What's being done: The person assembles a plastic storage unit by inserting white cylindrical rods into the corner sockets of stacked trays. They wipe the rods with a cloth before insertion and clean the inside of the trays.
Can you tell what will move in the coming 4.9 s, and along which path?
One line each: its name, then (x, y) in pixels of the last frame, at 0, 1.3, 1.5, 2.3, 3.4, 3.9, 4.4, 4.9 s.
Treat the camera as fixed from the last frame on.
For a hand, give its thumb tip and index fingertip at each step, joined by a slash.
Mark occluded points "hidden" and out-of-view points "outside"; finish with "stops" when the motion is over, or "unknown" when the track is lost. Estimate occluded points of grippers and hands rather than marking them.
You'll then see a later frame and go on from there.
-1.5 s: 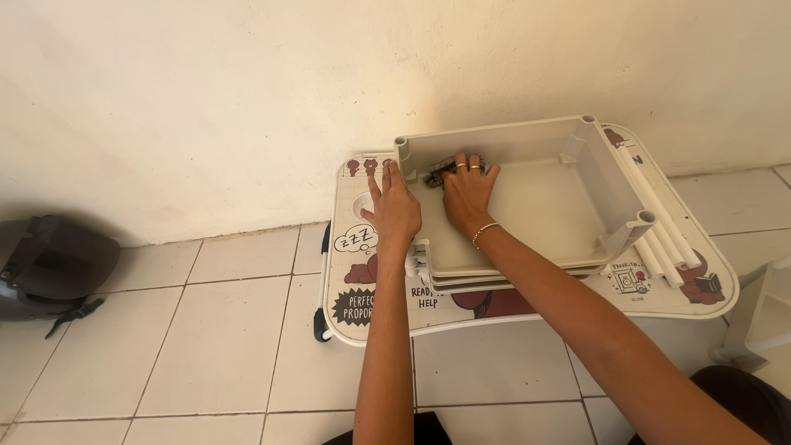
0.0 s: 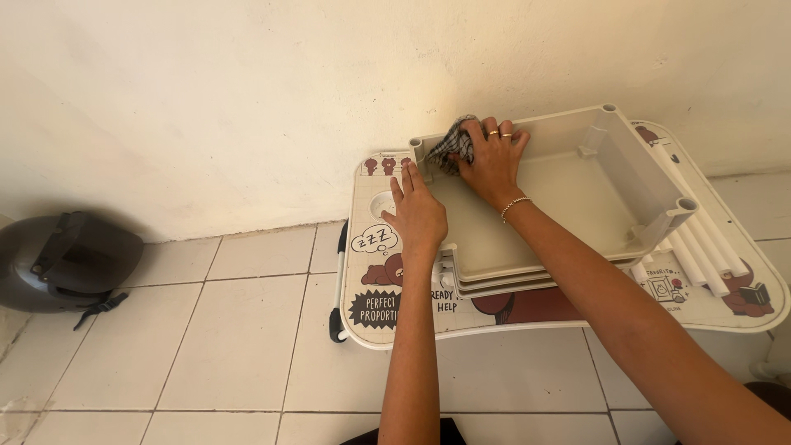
dark checkered cloth: (454, 143) (503, 185) (560, 169) (457, 174) (454, 183) (479, 177) (435, 192) (525, 222)
left hand: (425, 204)/(406, 164) (428, 197)/(407, 161) (429, 195)/(408, 161) (422, 187)/(409, 162) stops
right hand: (452, 161)/(462, 129) (509, 201)/(508, 196) (565, 182)/(562, 170) (450, 196)/(439, 179) (444, 213)/(430, 193) (469, 182)/(484, 162) (442, 199)/(435, 195) (543, 230)/(519, 227)

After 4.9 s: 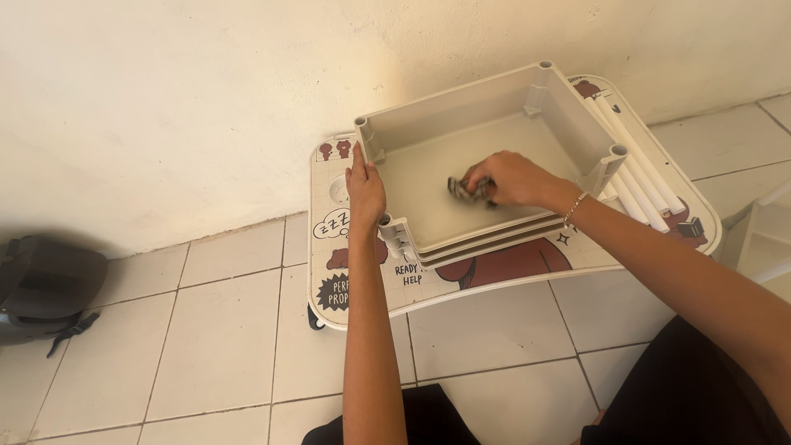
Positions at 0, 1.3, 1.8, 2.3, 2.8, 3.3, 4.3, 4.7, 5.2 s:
dark checkered cloth: (471, 189) (388, 190) (436, 219) (435, 187) (513, 162) (381, 155) (408, 108) (404, 131) (515, 97)
right hand: (488, 194)/(466, 194) (408, 186)/(385, 174) (474, 221)/(447, 237) (458, 191)/(430, 183) (515, 180)/(497, 171) (386, 169)/(378, 163) (423, 110)/(415, 94) (413, 140)/(401, 133) (510, 115)/(510, 102)

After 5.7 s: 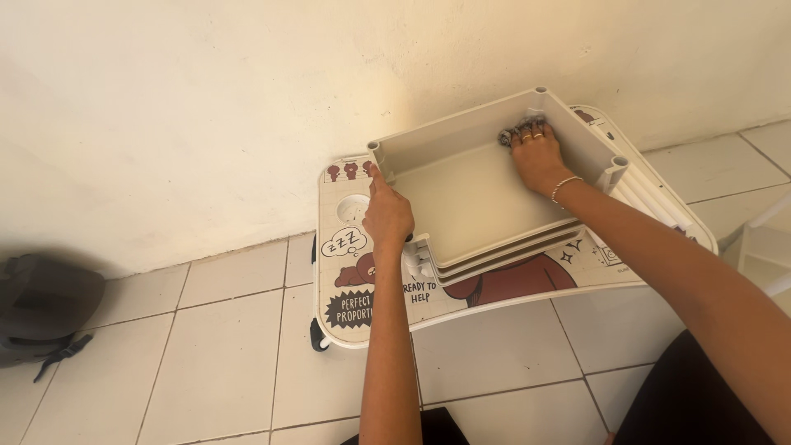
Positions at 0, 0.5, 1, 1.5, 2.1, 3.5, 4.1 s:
dark checkered cloth: (518, 132) (490, 178) (520, 131) (496, 224) (476, 150) (412, 220) (429, 226)
stack of beige plastic trays: (493, 184) (481, 184) (473, 182) (471, 183) (475, 183) stops
left hand: (391, 191)/(369, 164) (378, 184)/(362, 159) (366, 184)/(353, 161) (370, 187)/(353, 160) stops
right hand: (518, 150)/(519, 129) (503, 184)/(489, 169) (521, 157)/(518, 156) (512, 232)/(502, 226) (483, 155)/(474, 143) (431, 244)/(405, 245) (432, 232)/(424, 224)

